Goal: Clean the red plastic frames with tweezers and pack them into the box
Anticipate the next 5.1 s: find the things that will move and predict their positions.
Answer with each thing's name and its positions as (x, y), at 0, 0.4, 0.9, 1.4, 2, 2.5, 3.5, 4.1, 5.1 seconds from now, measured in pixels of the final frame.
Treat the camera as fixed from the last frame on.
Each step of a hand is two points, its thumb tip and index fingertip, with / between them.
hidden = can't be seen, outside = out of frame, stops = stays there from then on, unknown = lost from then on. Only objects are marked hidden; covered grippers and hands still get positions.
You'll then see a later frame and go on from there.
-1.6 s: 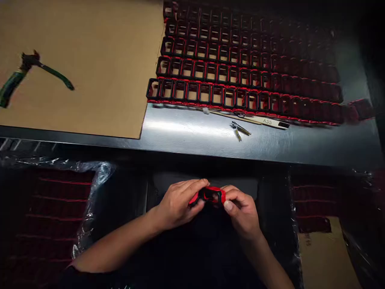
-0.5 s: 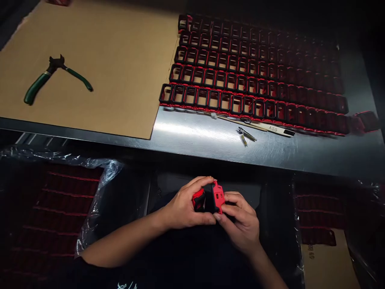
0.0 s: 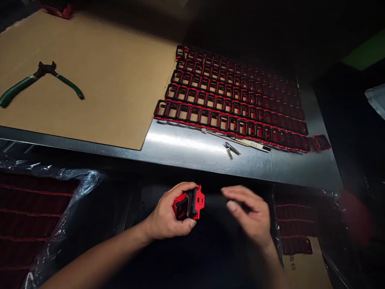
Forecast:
metal nail clipper: (231, 149) (231, 183) (216, 222) (215, 223) (208, 223) (225, 176) (212, 220) (211, 220) (238, 157)
red and black plastic frame: (196, 202) (197, 203) (205, 214) (204, 214) (201, 211) (197, 209) (200, 211) (200, 210) (198, 206)
red and black plastic frame: (181, 206) (179, 206) (187, 214) (186, 215) (183, 211) (178, 209) (181, 213) (182, 212) (181, 208)
left hand: (195, 222)/(196, 186) (195, 222)/(199, 185) (200, 228)/(209, 194) (199, 228)/(209, 195) (198, 225)/(205, 194) (198, 229)/(198, 190) (198, 226)/(201, 191) (198, 225)/(202, 192) (198, 223)/(199, 189)
right hand: (223, 199)/(219, 189) (229, 187)/(229, 177) (214, 230)/(209, 231) (211, 231)/(207, 232) (210, 231)/(203, 233) (229, 183)/(231, 183) (208, 227)/(205, 227) (208, 227)/(204, 228) (233, 176)/(234, 175)

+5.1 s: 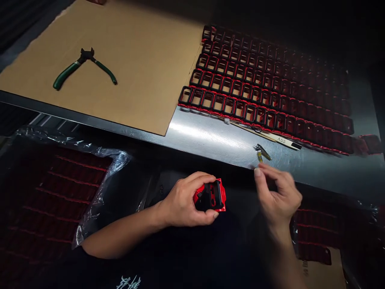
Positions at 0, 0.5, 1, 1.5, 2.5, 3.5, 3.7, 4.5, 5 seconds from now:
red and black plastic frame: (217, 196) (214, 203) (213, 207) (213, 212) (214, 214) (214, 215) (214, 213) (213, 204) (214, 198)
red and black plastic frame: (200, 195) (201, 203) (199, 209) (198, 215) hidden hidden hidden (200, 204) (200, 199)
left hand: (215, 211)/(219, 179) (212, 219)/(218, 185) (213, 216)/(219, 195) (212, 220)/(220, 198) (213, 224)/(220, 206) (213, 225)/(221, 205) (214, 224)/(221, 201) (213, 226)/(214, 186) (211, 216)/(213, 182)
right hand: (254, 171)/(255, 171) (215, 206)/(210, 202) (215, 202)/(210, 204) (218, 210)/(207, 210) (217, 211)/(205, 209) (218, 211)/(208, 210) (217, 217)/(209, 207) (217, 211)/(215, 201) (212, 216)/(213, 191)

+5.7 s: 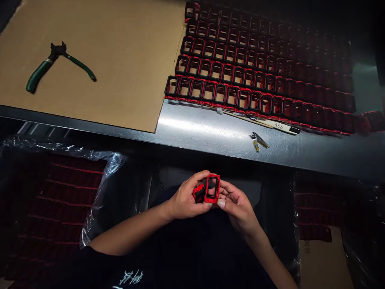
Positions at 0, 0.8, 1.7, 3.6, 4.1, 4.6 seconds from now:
red and black plastic frame: (212, 189) (217, 188) outside hidden hidden hidden
red and black plastic frame: (199, 193) (194, 185) hidden hidden hidden hidden
left hand: (210, 204)/(211, 173) (208, 194)/(210, 177) (6, 264)/outside (31, 278)/(19, 285) unknown

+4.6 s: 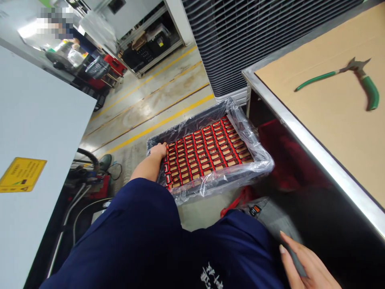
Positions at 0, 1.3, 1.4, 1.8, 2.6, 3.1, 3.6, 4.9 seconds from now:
left hand: (169, 151)/(166, 148) outside outside outside outside outside outside unknown
right hand: (284, 253)/(280, 236) outside outside outside outside outside outside outside

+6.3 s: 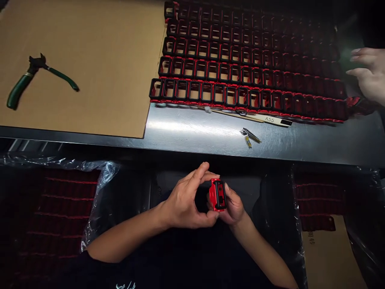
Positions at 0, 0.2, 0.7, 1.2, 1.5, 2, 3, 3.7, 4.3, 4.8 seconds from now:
metal nail clipper: (250, 136) (250, 136) (250, 136) (250, 136) (250, 136) (250, 136) (234, 200) (227, 211) (224, 209) (219, 209)
red and black plastic frame: (218, 195) (217, 197) (215, 195) (215, 190) (218, 191) (209, 192) (217, 197) (216, 200) (215, 200) (212, 198)
left hand: (216, 209)/(210, 162) (214, 209)/(214, 169) (213, 207)/(214, 169) (213, 204)/(214, 168) (214, 206)/(216, 169) (205, 189)/(220, 183) (220, 220)/(220, 176) (217, 225)/(220, 180) (216, 223)/(220, 181) (213, 225)/(217, 181)
right hand: (223, 183)/(214, 190) (225, 191)/(212, 186) (222, 194)/(210, 192) (222, 195)/(217, 187) (219, 194)/(214, 185) (214, 198)/(207, 194) (239, 201)/(234, 191) (224, 218)/(221, 217) (221, 218)/(217, 217) (219, 217)/(215, 218)

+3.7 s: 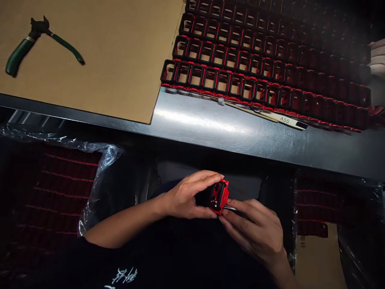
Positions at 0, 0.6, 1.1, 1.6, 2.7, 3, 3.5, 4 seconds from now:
metal nail clipper: (229, 208) (227, 206) (221, 205) (224, 199) (262, 134) (262, 131) stops
red and black plastic frame: (219, 196) (218, 195) (215, 194) (212, 188) (185, 176) (209, 189) (212, 194) (215, 193)
left hand: (217, 220)/(225, 176) (216, 218)/(225, 177) (213, 220)/(222, 177) (212, 214)/(212, 169) (176, 194)/(195, 157) (204, 206)/(210, 172) (207, 207)/(214, 179) (215, 215)/(215, 173)
right hand: (225, 214)/(222, 213) (222, 214)/(218, 212) (220, 213)/(216, 213) (224, 206)/(220, 208) (256, 142)/(267, 131) (219, 193)/(215, 187) (215, 195)/(212, 190) (221, 202)/(213, 190)

